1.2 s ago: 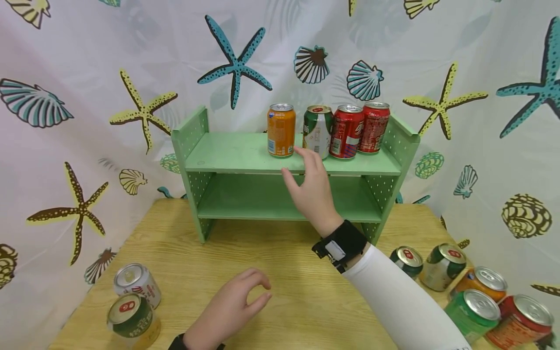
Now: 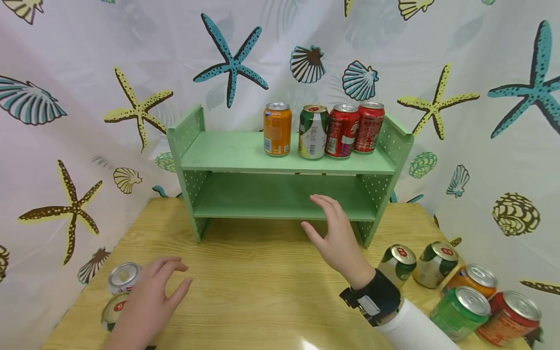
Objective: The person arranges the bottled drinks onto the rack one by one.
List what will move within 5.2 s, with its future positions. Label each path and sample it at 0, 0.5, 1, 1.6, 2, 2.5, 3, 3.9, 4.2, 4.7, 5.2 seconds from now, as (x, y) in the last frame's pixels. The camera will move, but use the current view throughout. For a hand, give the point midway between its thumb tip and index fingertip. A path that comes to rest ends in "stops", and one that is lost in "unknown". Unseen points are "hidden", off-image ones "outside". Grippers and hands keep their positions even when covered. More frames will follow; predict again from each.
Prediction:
green and gold drink can: (115, 313) (115, 313) (115, 313) (145, 322) (141, 322) (145, 321) (145, 322) (186, 309) (216, 296) (249, 275) (276, 262)
left hand: (197, 270) (161, 268) (149, 280) (141, 289) (140, 297) (146, 297) (144, 299) (175, 275) (212, 261) (252, 252) (280, 245)
right hand: (307, 208) (314, 223) (321, 230) (323, 233) (324, 234) unknown

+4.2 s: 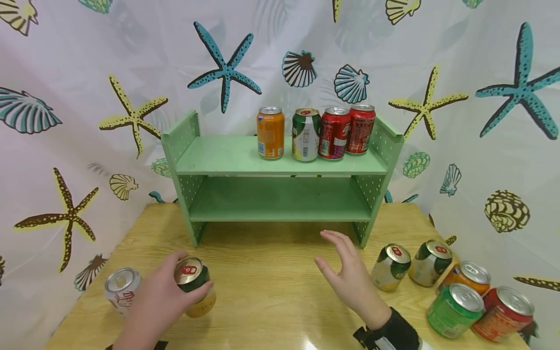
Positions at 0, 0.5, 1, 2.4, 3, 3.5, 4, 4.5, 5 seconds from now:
green and gold drink can: (195, 287) (236, 272) (265, 261) (291, 262) (293, 260) (298, 251) (294, 231) (288, 212) (281, 186)
left hand: (208, 264) (248, 254) (275, 246) (299, 251) (295, 248) (285, 252) (277, 255) (272, 259) (273, 264)
right hand: (318, 242) (302, 251) (290, 259) (284, 256) (290, 250) (292, 241) (289, 222) (284, 205) (278, 179)

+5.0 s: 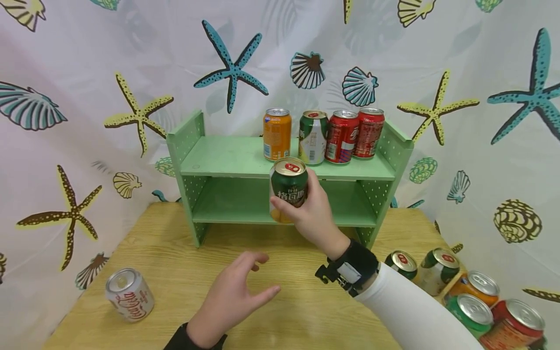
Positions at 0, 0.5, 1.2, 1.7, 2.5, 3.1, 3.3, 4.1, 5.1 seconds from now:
green and gold drink can: (288, 190) (272, 168) (257, 149) (253, 145) (254, 141) stops
left hand: (277, 268) (275, 270) (274, 271) (274, 272) (276, 275) (277, 277) (276, 276) (276, 278) (262, 277)
right hand: (285, 182) (269, 162) (256, 141) (253, 137) (255, 135) (258, 133) (258, 133) (261, 141) (284, 153)

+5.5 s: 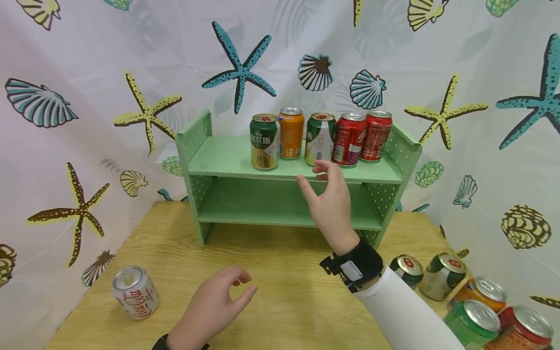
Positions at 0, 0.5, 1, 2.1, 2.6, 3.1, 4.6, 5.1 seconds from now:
silver Coca-Cola can: (136, 293) (136, 293) (136, 293) (136, 293) (136, 293) (144, 291) (175, 278) (204, 267)
left hand: (258, 280) (240, 281) (221, 272) (171, 263) (156, 267) (152, 269) (184, 256) (214, 246)
right hand: (307, 170) (318, 191) (343, 202) (336, 236) (330, 248) (328, 252) (326, 257) (321, 258)

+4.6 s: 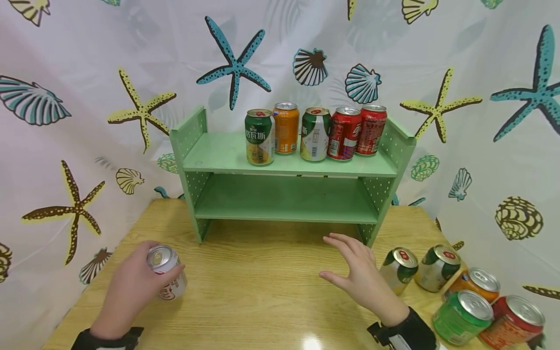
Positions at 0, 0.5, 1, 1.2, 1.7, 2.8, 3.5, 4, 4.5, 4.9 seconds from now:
silver Coca-Cola can: (167, 272) (197, 260) (226, 253) (238, 253) (268, 256) (291, 262) (292, 267) (291, 269) (298, 264) (300, 254)
left hand: (181, 252) (211, 242) (239, 238) (250, 239) (278, 243) (300, 255) (298, 260) (296, 255) (271, 264) (253, 270)
right hand: (322, 252) (317, 252) (310, 254) (306, 256) (293, 260) (289, 258) (285, 264) (291, 260) (297, 251) (299, 243)

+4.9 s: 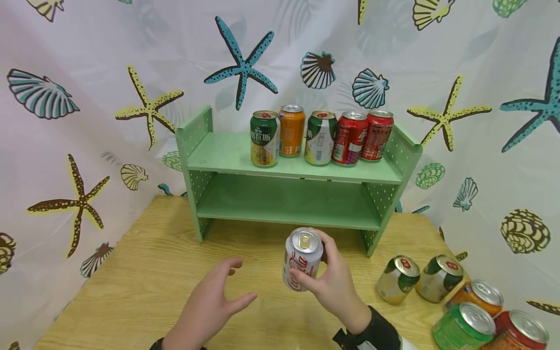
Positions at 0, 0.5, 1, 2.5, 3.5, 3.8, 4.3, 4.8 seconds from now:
silver Coca-Cola can: (302, 259) (292, 241) (269, 200) (227, 139) (223, 135) (224, 131) stops
left hand: (254, 271) (230, 277) (225, 285) (225, 296) (226, 296) (227, 296) (231, 298) (234, 300)
right hand: (300, 246) (290, 228) (269, 188) (229, 127) (226, 124) (229, 122) (233, 120) (230, 129)

